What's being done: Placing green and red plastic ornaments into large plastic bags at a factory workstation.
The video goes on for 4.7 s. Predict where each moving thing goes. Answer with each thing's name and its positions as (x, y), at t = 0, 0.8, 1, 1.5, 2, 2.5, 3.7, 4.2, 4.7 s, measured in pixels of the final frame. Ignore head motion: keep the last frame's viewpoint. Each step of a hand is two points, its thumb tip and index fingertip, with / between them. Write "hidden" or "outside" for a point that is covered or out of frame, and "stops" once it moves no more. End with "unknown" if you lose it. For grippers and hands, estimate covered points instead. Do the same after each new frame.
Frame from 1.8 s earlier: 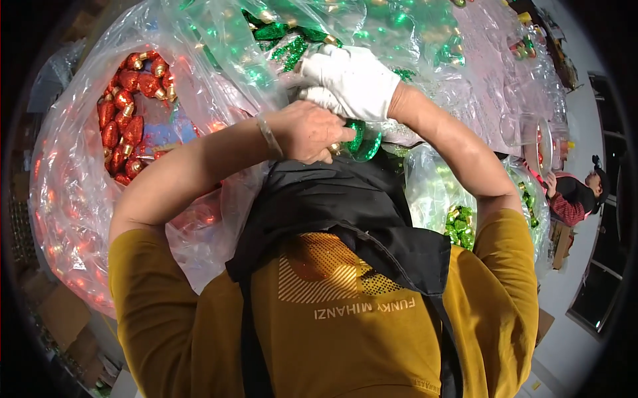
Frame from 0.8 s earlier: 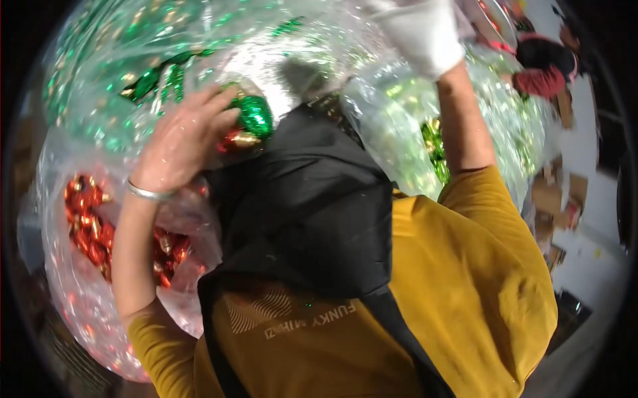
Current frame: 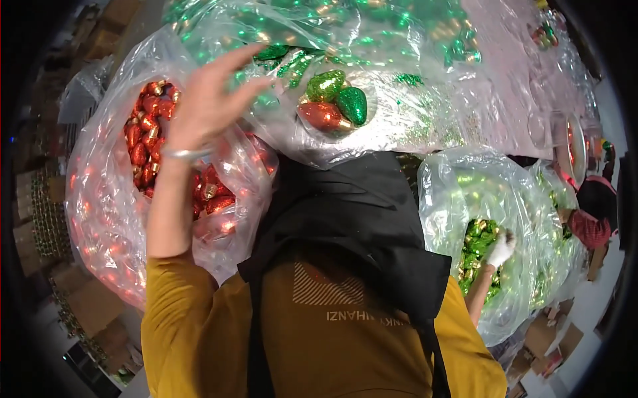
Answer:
clear plastic tub: (334, 102) (334, 102) (334, 102) (334, 102) (334, 102) (334, 102) (336, 88) (331, 91) (345, 98)
lime green bulb ornament: hidden hidden hidden (407, 102) (408, 126) (423, 89) (365, 81) hidden hidden
dark green bulb ornament: hidden hidden (312, 41) (388, 25) (354, 74) (346, 71) (338, 87) (328, 97) (338, 108)
red bulb ornament: hidden hidden hidden (315, 92) (333, 65) (347, 52) (336, 61) (338, 58) (346, 72)
left hand: (264, 83)/(255, 55) (185, 196)/(178, 182) (181, 199)/(175, 185) (293, 117)/(308, 70) (327, 68)/(342, 50) (327, 60)/(332, 52) (332, 85)/(331, 58) (323, 86)/(332, 64) (333, 84)/(340, 62)
right hand: (503, 230)/(505, 226) outside (331, 46)/(335, 33) (385, 57)/(378, 41) (356, 100)/(359, 80) (365, 91)/(364, 78) (337, 32)/(347, 25) (336, 80)/(349, 49) (351, 75)/(363, 59)

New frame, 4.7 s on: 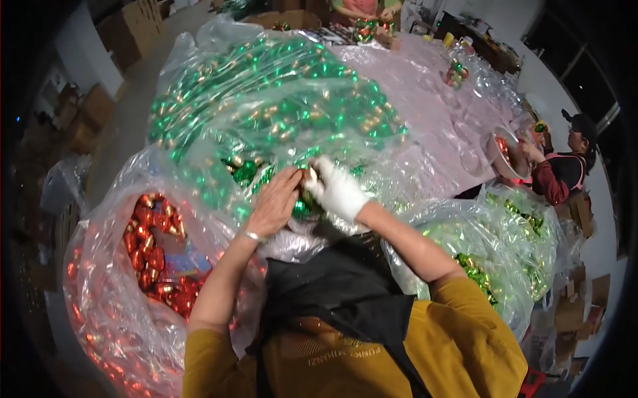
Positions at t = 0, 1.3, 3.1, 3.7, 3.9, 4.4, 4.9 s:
clear plastic tub: (306, 197) (405, 179) (418, 79) stops
large plastic bag of dark green ornaments: (274, 114) (274, 114) (263, 116) (273, 137) (281, 135) (283, 134) (267, 167)
dark green bulb ornament: (302, 206) (399, 165) hidden hidden hidden hidden hidden
red bulb ornament: (302, 177) (397, 143) hidden hidden hidden hidden hidden
left hand: (295, 188)/(296, 169) (234, 183)/(231, 166) (228, 83)/(225, 87) (222, 143)/(216, 142) (246, 166)/(237, 145) (166, 103)/(166, 105) (149, 133)/(145, 124)
right hand: (307, 178)/(312, 164) (433, 187)/(432, 181) (303, 45)/(301, 46) (308, 82)/(313, 74) (327, 151)/(320, 136) (301, 45)/(299, 41) (236, 50)/(236, 51)

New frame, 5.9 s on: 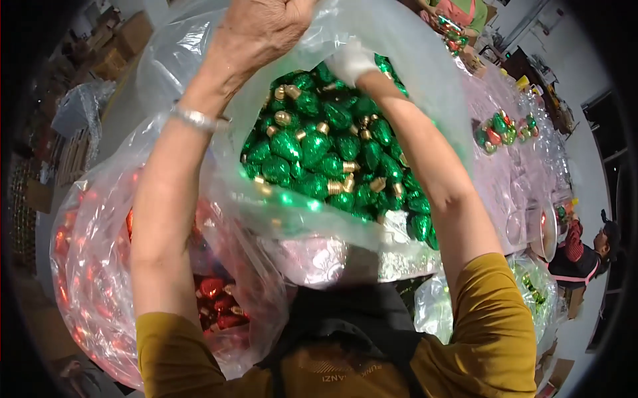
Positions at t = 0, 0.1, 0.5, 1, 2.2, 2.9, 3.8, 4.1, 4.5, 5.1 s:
clear plastic tub: hidden hidden hidden hidden hidden (511, 222) (426, 273) (425, 260) (422, 252) (413, 256)
large plastic bag of dark green ornaments: (324, 134) (328, 128) (317, 157) (331, 177) (350, 178) stops
red bulb ornament: hidden hidden hidden hidden hidden hidden (267, 300) (291, 282) (323, 257) (359, 227)
left hand: outside outside (256, 24)/(249, 24) (241, 58)/(236, 47) (212, 233)/(208, 218) (195, 268)/(188, 259) (284, 297)/(268, 288) (388, 264)/(395, 241) (363, 219)/(363, 209) (369, 218)/(354, 198)
right hand: (325, 52)/(328, 46) (315, 36)/(319, 29) (273, 64)/(276, 56) (291, 77)/(298, 66) (456, 329)/(463, 331) (526, 216)/(527, 207) (426, 297)/(427, 296) (438, 271)/(439, 269) (424, 258)/(426, 257) (412, 277)/(430, 261)

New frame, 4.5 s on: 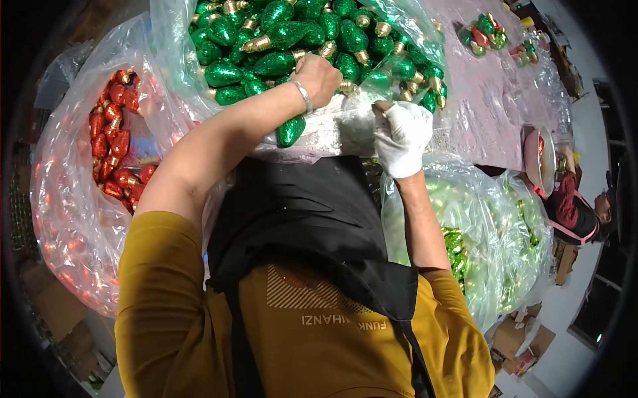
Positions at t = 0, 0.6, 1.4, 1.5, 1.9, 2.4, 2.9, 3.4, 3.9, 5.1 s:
clear plastic tub: (371, 99) (349, 88) (366, 85) (365, 87) (354, 98) (318, 114) (313, 128) (304, 138) (305, 139) (312, 124)
red bulb ornament: (247, 104) (295, 76) (371, 43) (372, 51) (352, 91) (313, 111) (306, 122) hidden hidden hidden
dark green bulb ornament: hidden hidden (397, 72) (390, 79) (363, 111) (326, 129) (330, 136) (328, 139) (327, 142) hidden
lime green bulb ornament: hidden hidden hidden hidden hidden hidden (333, 107) (331, 130) (316, 144) (316, 142)
left hand: (315, 87)/(316, 79) (303, 62)/(291, 50) (380, 54)/(363, 37) (373, 64)/(362, 45) (330, 87)/(337, 68) (292, 110)/(309, 104) (291, 121)/(302, 109) (279, 126)/(293, 118) (274, 127)/(291, 117) (288, 117)/(305, 106)
right hand: (376, 110)/(375, 104) (355, 121)/(370, 90) (384, 79)/(413, 54) (380, 85)/(406, 58) (450, 176)/(455, 173) (439, 225)/(438, 220) (333, 92)/(338, 85) (296, 106)/(302, 101) (305, 125)/(304, 116) (308, 115)/(305, 110)

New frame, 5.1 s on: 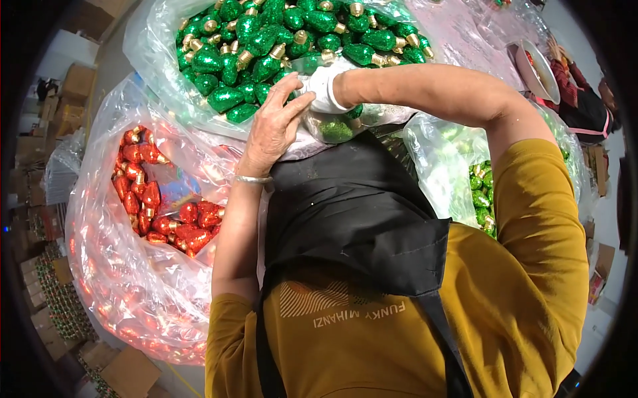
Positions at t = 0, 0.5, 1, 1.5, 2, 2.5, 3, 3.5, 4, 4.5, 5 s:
clear plastic tub: (327, 105) (334, 106) (329, 106) (327, 88) (322, 87) (322, 87) (322, 87) (331, 90) (321, 109) (331, 111) (346, 118)
lime green bulb ornament: (335, 129) (339, 132) (342, 127) (345, 99) (340, 107) (340, 107) (340, 107) (340, 107) (340, 107) hidden hidden
red bulb ornament: hidden hidden hidden hidden hidden hidden (140, 214) (328, 53) (326, 102) (353, 113) (357, 133)
lime green bulb ornament: hidden hidden hidden hidden hidden hidden (500, 174) (373, 90) (376, 109) (374, 122) (335, 89)
left hand: (303, 109)/(315, 93) (308, 109)/(318, 93) (302, 108)/(308, 97) (298, 97)/(305, 79) (175, 226)/(165, 219) (203, 208)/(188, 200) (152, 201)/(137, 199) (347, 64)/(319, 48) (347, 97)/(326, 93) (348, 109)/(341, 104) (345, 145)/(340, 129)
right hand: (319, 107)/(314, 104) (323, 112)/(320, 105) (305, 115)/(302, 107) (439, 108)/(435, 102) (463, 179)/(463, 183) (482, 163)/(482, 165) (507, 155)/(512, 159) (376, 100)/(376, 89) (363, 118)/(371, 110) (362, 111)/(367, 99) (330, 61)/(326, 49)

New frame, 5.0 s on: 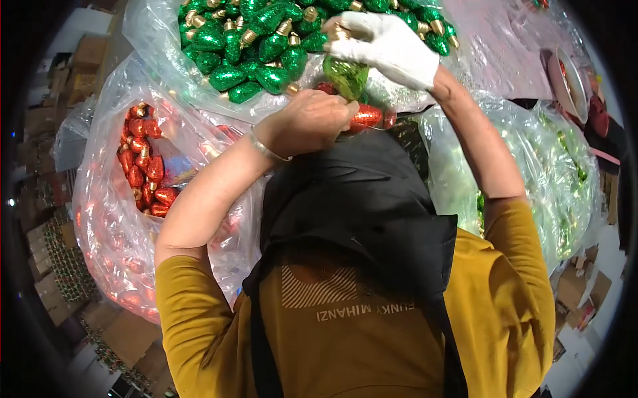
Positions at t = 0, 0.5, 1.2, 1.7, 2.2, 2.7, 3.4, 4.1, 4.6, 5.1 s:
clear plastic tub: (354, 104) (346, 103) (342, 94) (348, 86) (354, 86) (338, 94) (342, 86) stops
red bulb ornament: (367, 117) (361, 121) (361, 108) (362, 107) (360, 104) (343, 107) stops
dark green bulb ornament: hidden hidden hidden hidden (366, 31) (325, 76) (314, 85) stops
dark green bulb ornament: hidden hidden hidden hidden hidden hidden hidden (395, 35) (374, 61) (363, 72)
left hand: (347, 136)/(345, 117) (331, 124)/(353, 112) (340, 116)/(342, 113) (335, 114)/(341, 107) (331, 112)/(342, 98) (306, 120)/(314, 102) (166, 171)/(160, 165) (187, 197)/(177, 183) (335, 61)/(330, 28) (321, 58)/(323, 31)
right hand: (333, 47)/(332, 32) (337, 67)/(342, 54) (336, 72)/(340, 63) (366, 89)/(368, 87) (376, 36)/(380, 25) (349, 72)/(319, 55) (480, 84)/(481, 78) (419, 49)/(421, 36) (387, 43)/(389, 25) (357, 53)/(368, 41)

